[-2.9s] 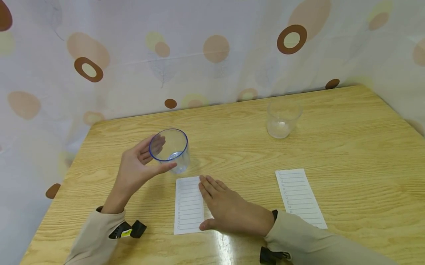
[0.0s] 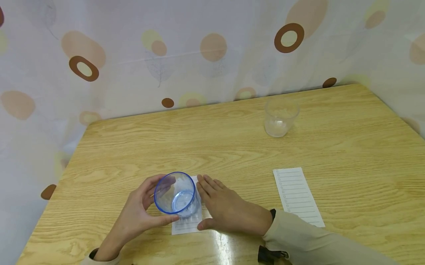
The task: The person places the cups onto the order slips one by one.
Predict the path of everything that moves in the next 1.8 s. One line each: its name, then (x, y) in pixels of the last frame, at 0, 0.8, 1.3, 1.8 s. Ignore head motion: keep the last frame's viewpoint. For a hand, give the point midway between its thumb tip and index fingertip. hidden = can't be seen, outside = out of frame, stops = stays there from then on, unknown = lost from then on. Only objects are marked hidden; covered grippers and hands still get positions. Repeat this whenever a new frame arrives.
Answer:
left hand: (180, 194) (177, 193) (170, 178) (214, 176)

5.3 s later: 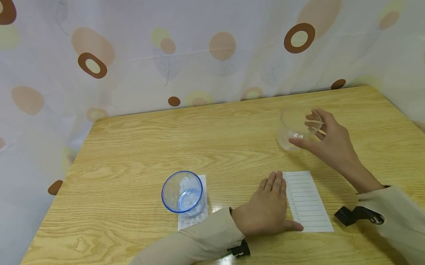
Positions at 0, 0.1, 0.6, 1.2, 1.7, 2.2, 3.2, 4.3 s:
clear colorless cup: (299, 130) (300, 132) (312, 145) (319, 152) (323, 160) (323, 170) (316, 188) (317, 188)
right hand: (303, 125) (305, 128) (318, 139) (325, 147) (329, 157) (329, 168) (321, 187) (323, 188)

